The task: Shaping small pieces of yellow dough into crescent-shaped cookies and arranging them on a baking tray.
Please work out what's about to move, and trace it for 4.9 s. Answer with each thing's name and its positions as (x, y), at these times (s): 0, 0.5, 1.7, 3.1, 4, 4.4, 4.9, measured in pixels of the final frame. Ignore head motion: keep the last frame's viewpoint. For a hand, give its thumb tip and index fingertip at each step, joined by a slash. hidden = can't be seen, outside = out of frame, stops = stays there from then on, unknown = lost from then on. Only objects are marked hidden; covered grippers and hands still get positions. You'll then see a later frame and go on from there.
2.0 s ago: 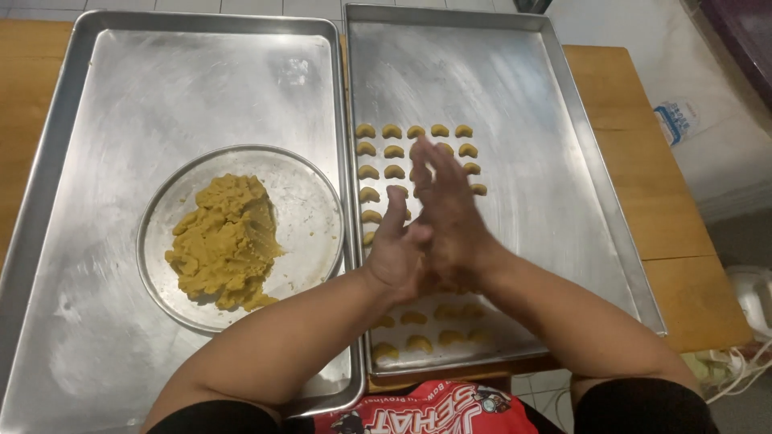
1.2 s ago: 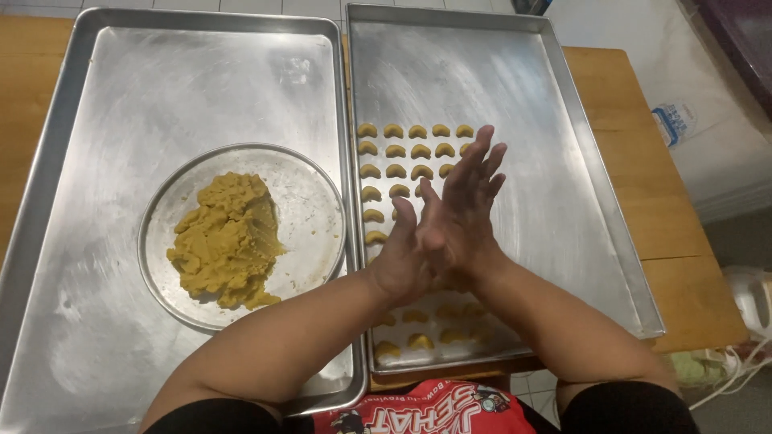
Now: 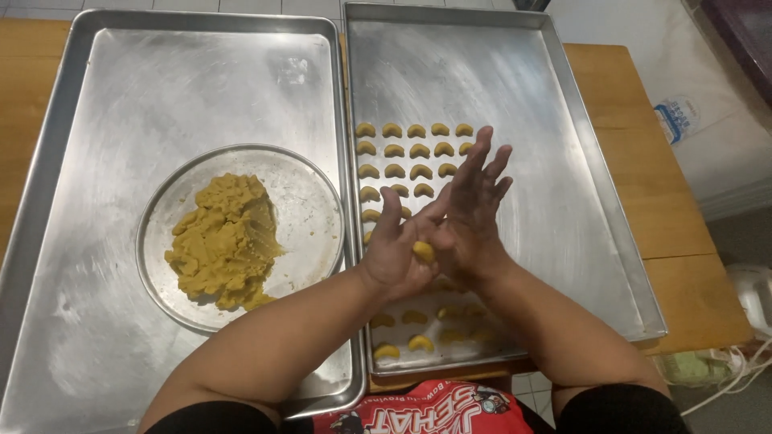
small yellow dough piece: (423, 251) (421, 241) (484, 212) (478, 216) stops
left hand: (367, 191)/(466, 180) (366, 186)/(420, 170) (412, 194)/(406, 168) (183, 193)/(193, 172) (172, 193)/(181, 175) (182, 199)/(221, 175) (219, 206)/(283, 192)
right hand: (434, 236)/(478, 147) (421, 252)/(421, 229) (488, 213)/(492, 205) (373, 240)/(358, 228) (262, 252)/(251, 249) (276, 248)/(262, 238) (259, 273)/(243, 275)

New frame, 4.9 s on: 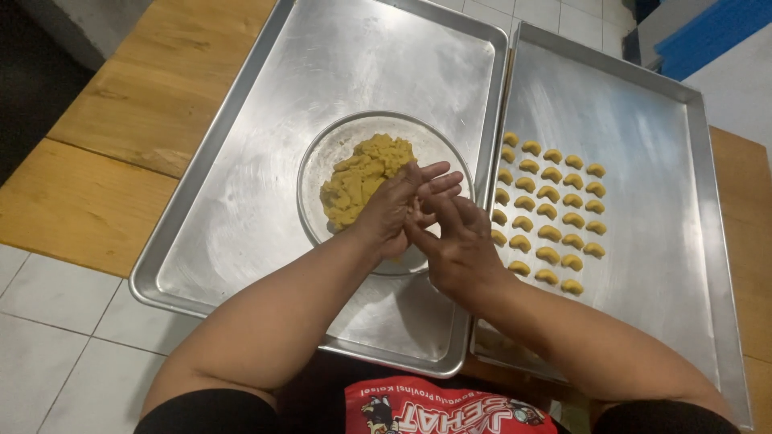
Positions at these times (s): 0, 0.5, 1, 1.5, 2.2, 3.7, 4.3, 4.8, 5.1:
left hand: (406, 157)/(444, 166) (369, 150)/(459, 162) (391, 146)/(461, 151) (370, 224)/(433, 155) (387, 175)/(481, 180) (397, 175)/(466, 177) (452, 180)/(539, 189) (543, 217)/(611, 214) (522, 212)/(591, 224)
right hand: (422, 226)/(404, 222) (393, 224)/(404, 143) (371, 313)/(373, 211) (371, 318)/(374, 227) (433, 239)/(468, 156) (443, 226)/(474, 151) (473, 267)/(522, 170) (568, 283)/(630, 186) (529, 318)/(564, 218)

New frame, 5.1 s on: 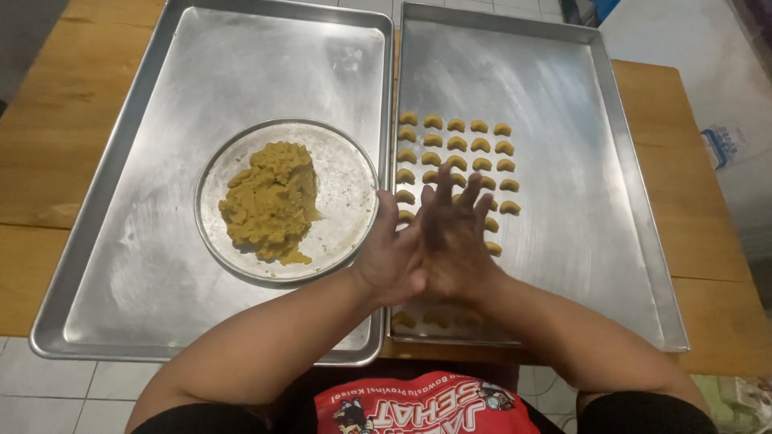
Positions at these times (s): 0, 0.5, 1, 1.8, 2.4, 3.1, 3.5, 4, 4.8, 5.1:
small yellow dough piece: hidden hidden (416, 250) (420, 247) (424, 244) hidden hidden hidden hidden (410, 230)
left hand: (376, 191)/(456, 187) (366, 179)/(460, 195) (362, 194)/(425, 193) (359, 186)/(438, 185) (380, 203)/(428, 184) (377, 195)/(438, 188) (383, 202)/(446, 197) (392, 201)/(444, 176) (378, 190)/(458, 180) (357, 180)/(432, 179)
right hand: (406, 292)/(416, 188) (401, 281)/(410, 193) (435, 223)/(454, 148) (396, 302)/(408, 205) (431, 232)/(464, 148) (389, 322)/(408, 222) (411, 273)/(448, 181) (414, 252)/(451, 175) (406, 229)/(450, 159) (434, 210)/(460, 141)

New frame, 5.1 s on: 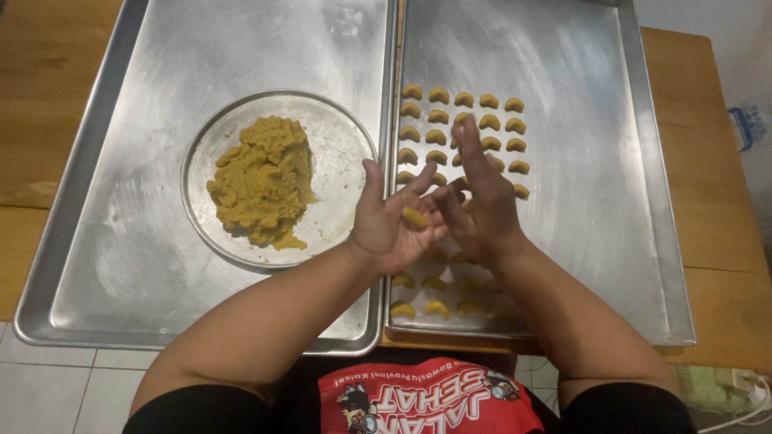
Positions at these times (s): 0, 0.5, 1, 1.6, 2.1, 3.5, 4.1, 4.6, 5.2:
small yellow dough piece: (414, 217) (419, 203) (489, 196) (535, 201) (523, 211) hidden (516, 211) stops
left hand: (357, 162)/(438, 162) (369, 146)/(420, 138) (496, 134)/(492, 102) (499, 143)/(499, 138) (518, 161)/(506, 152) (522, 162)/(508, 153) (384, 143)/(376, 117) (231, 126)/(234, 99) (242, 126)/(245, 105)
right hand: (440, 199)/(472, 121) (412, 212)/(418, 197) (477, 190)/(482, 183) (528, 202)/(533, 195) (524, 215)/(527, 206) (525, 201)/(526, 198) (520, 197)/(531, 181) (351, 214)/(335, 192) (299, 200)/(287, 188)

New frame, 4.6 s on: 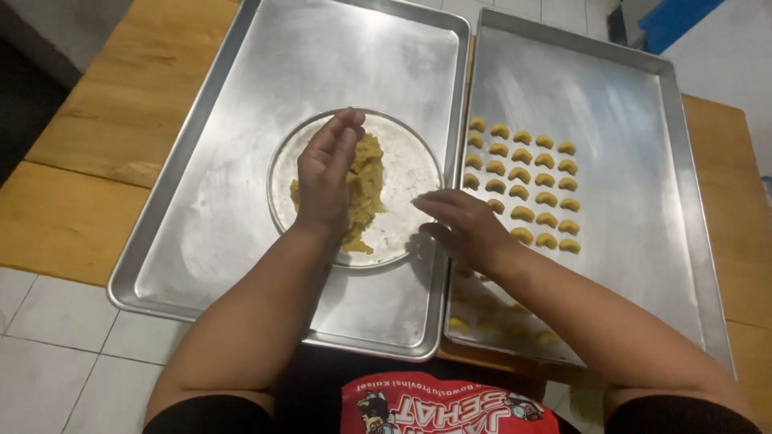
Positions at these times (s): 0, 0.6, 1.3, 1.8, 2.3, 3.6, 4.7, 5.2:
small yellow dough piece: hidden hidden (384, 189) (380, 193) hidden hidden (355, 185) (376, 202)
left hand: (350, 133)/(350, 110) (353, 134)/(353, 116) (346, 135)/(393, 143) (363, 144)/(415, 150) (334, 147)/(410, 155) (337, 147)/(427, 152) (291, 136)/(369, 120) (336, 159)/(396, 154)
right hand: (422, 226)/(413, 203) (366, 208)/(358, 196) (409, 205)/(386, 182) (401, 219)/(371, 213) (340, 273)/(325, 176) (363, 215)/(383, 115) (393, 223)/(389, 218) (376, 208)/(391, 195)

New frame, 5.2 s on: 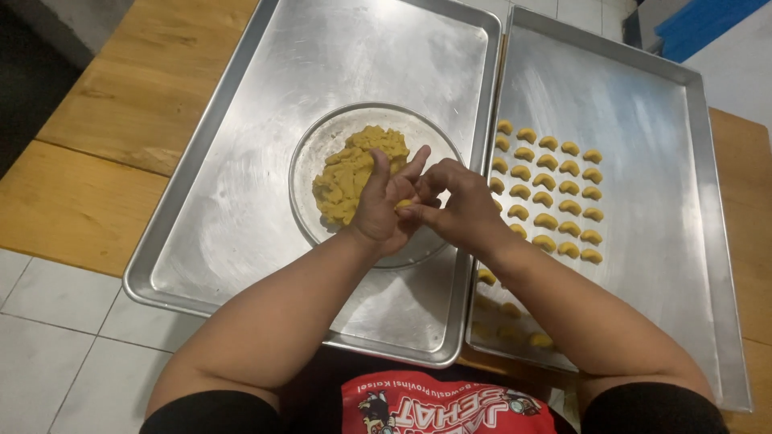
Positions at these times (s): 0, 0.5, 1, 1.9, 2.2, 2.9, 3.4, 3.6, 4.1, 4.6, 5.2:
small yellow dough piece: (404, 206) hidden hidden hidden hidden hidden hidden (593, 243) (587, 241) (594, 236) (581, 238)
left hand: (366, 160)/(424, 156) (438, 161)/(505, 169) (587, 150)/(682, 169) (552, 178)/(607, 190) (567, 190)/(615, 208) (569, 194)/(620, 197) (555, 191)/(606, 185) (555, 186)/(609, 190) (547, 198)/(598, 197) (566, 190)/(598, 186) (560, 194)/(590, 185)
right hand: (404, 213)/(421, 200) (449, 319)/(448, 216) (569, 268)/(634, 178) (548, 280)/(597, 199) (559, 259)/(618, 189) (565, 297)/(621, 208) (564, 292)/(622, 209) (618, 236)/(670, 172) (619, 237)/(668, 172) (624, 227)/(666, 169) (607, 227)/(658, 173)

